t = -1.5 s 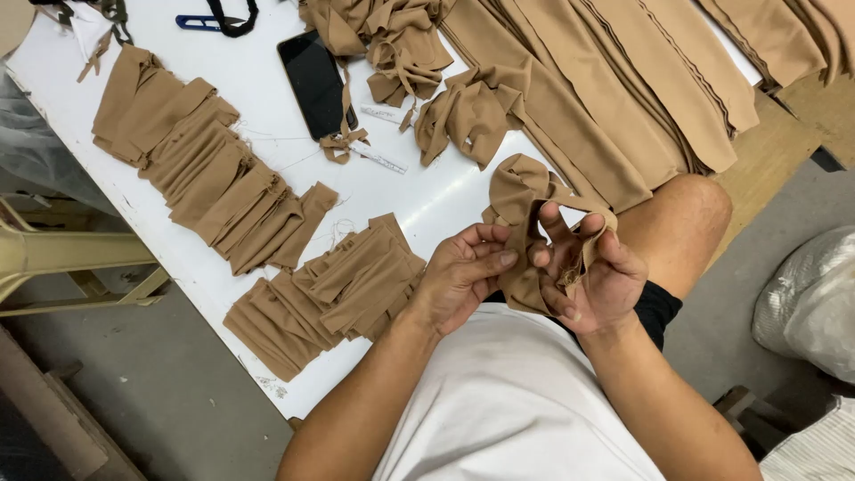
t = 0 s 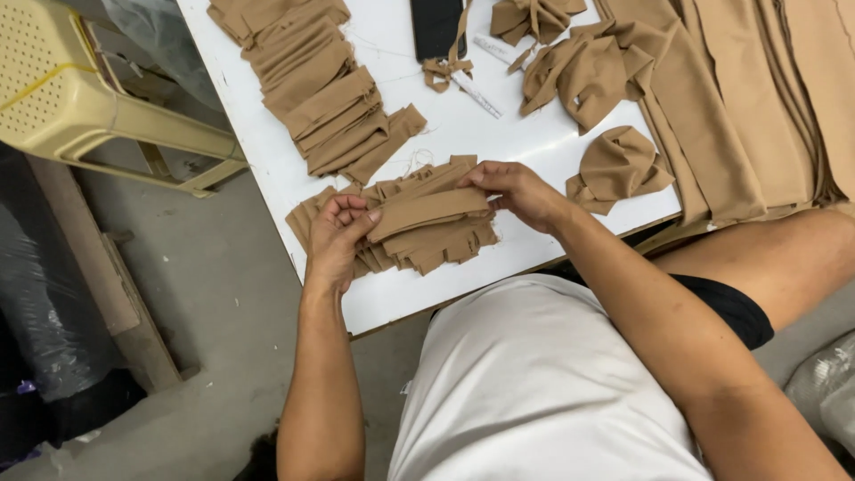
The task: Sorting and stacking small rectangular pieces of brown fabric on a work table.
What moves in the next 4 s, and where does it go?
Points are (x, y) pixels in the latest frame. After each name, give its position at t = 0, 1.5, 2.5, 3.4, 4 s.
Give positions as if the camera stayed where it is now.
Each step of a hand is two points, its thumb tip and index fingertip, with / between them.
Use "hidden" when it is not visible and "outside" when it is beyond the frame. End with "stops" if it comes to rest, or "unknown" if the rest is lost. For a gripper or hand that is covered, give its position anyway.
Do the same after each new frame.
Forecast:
brown fabric band: hidden (667, 149) (624, 200) (559, 224) (584, 237)
left hand: (376, 213)/(361, 202) (684, 110)/(660, 126) (633, 164)/(654, 163) (514, 166)/(511, 175) (530, 210)/(510, 212)
right hand: (472, 177)/(460, 184) (681, 235)/(695, 213) (651, 210)/(616, 213) (611, 267)/(602, 245) (662, 261)/(643, 213)

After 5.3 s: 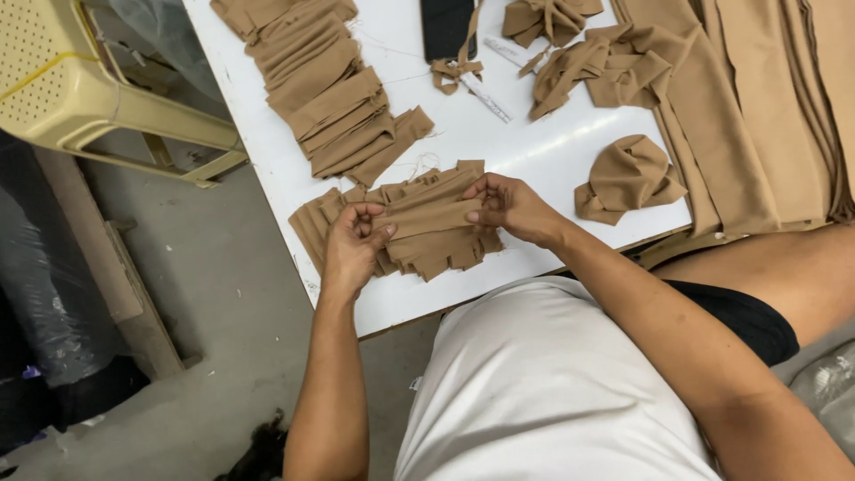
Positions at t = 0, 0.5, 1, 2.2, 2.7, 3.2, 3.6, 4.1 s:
brown fabric band: hidden hidden (633, 172) (614, 237) (650, 226) (580, 218) (605, 235) (498, 224)
left hand: (392, 228)/(381, 212) (388, 225)/(366, 200) (644, 143)/(642, 116) (611, 191)/(607, 204) (596, 193)/(607, 163) (569, 171)/(570, 139) (563, 219)/(564, 188) (467, 220)/(460, 179)
right hand: (469, 220)/(465, 200) (490, 218)/(501, 177) (723, 351)/(692, 320) (692, 237)/(620, 218) (705, 228)/(691, 229) (620, 233)/(603, 229) (664, 237)/(668, 255) (540, 238)/(554, 213)

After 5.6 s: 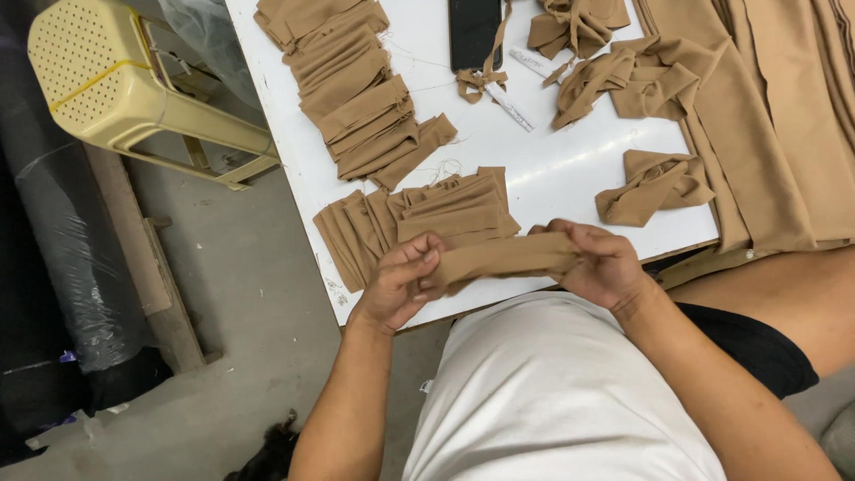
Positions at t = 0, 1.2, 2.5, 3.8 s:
brown fabric band: (501, 258) (506, 246) (452, 226) hidden
left hand: (436, 253)/(441, 254) (438, 266)/(445, 230) (411, 239)/(393, 217) (593, 176)/(587, 178)
right hand: (575, 227)/(563, 244) (575, 213)/(568, 221) (497, 220)/(507, 176) (687, 188)/(711, 169)

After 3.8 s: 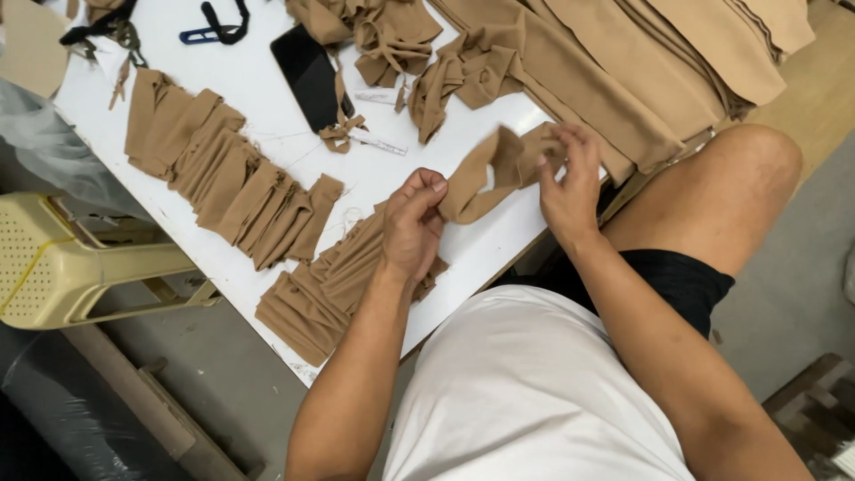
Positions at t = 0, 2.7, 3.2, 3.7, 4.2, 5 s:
brown fabric band: (484, 176) (567, 230) (574, 224) (580, 217) (559, 224) (399, 241)
right hand: (540, 152)/(551, 128) (619, 247)/(605, 192) unknown

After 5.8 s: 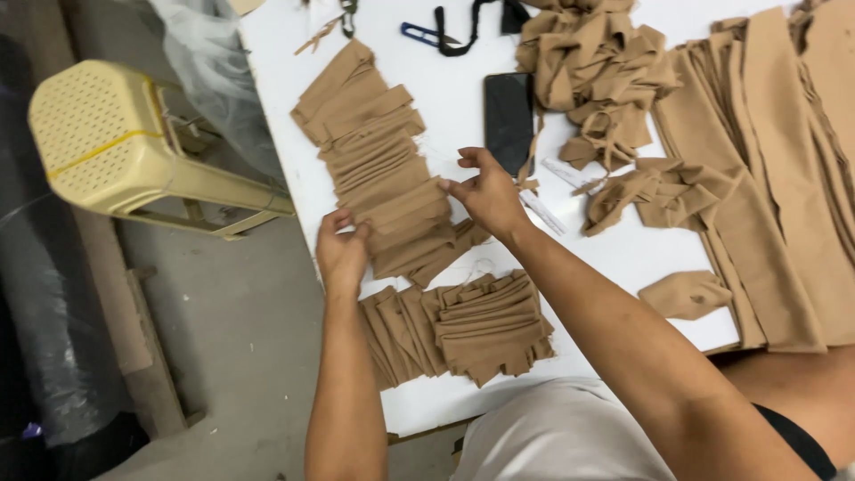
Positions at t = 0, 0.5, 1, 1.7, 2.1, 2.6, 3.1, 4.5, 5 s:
brown fabric band: (684, 294) (684, 294) (684, 293) (724, 339) (739, 352) (795, 406) (783, 381) (732, 344) (445, 236)
left hand: (365, 224)/(348, 213) (367, 214)/(357, 221) (581, 280)/(591, 266) (758, 302)/(740, 326) (818, 334)/(783, 354) (794, 346)/(813, 382) (737, 341)/(737, 335) (682, 312)/(676, 298) (401, 242)/(389, 231)
right hand: (443, 187)/(461, 154) (714, 326)/(729, 321) (719, 307)/(742, 299) (773, 358)/(787, 326) (751, 362)/(769, 341) outside outside (839, 349)/(817, 325) (478, 220)/(484, 220)

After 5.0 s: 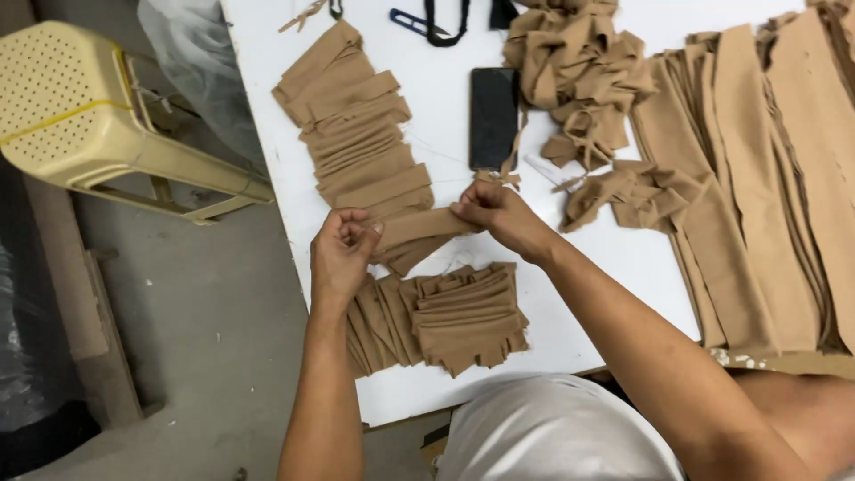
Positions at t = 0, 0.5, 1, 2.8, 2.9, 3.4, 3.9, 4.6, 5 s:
brown fabric band: (421, 226) (394, 223) hidden hidden hidden hidden hidden hidden hidden
brown fabric band: hidden hidden hidden (833, 399) (751, 367) (789, 382) (716, 369) (623, 320) (602, 315)
left hand: (377, 229)/(365, 217) (363, 228)/(343, 202) (475, 204)/(463, 186) (667, 299)/(672, 278) (681, 302)/(694, 305) (739, 332)/(739, 333) (670, 319)/(663, 330) (587, 312)/(586, 286) (568, 304)/(571, 279)
right hand: (453, 210)/(459, 211) (425, 211)/(434, 172) (558, 266)/(575, 239) (849, 417)/(830, 379) outside/(832, 383) outside/(837, 402) (780, 398)/(763, 392) (661, 335)/(666, 310) (635, 327)/(644, 311)

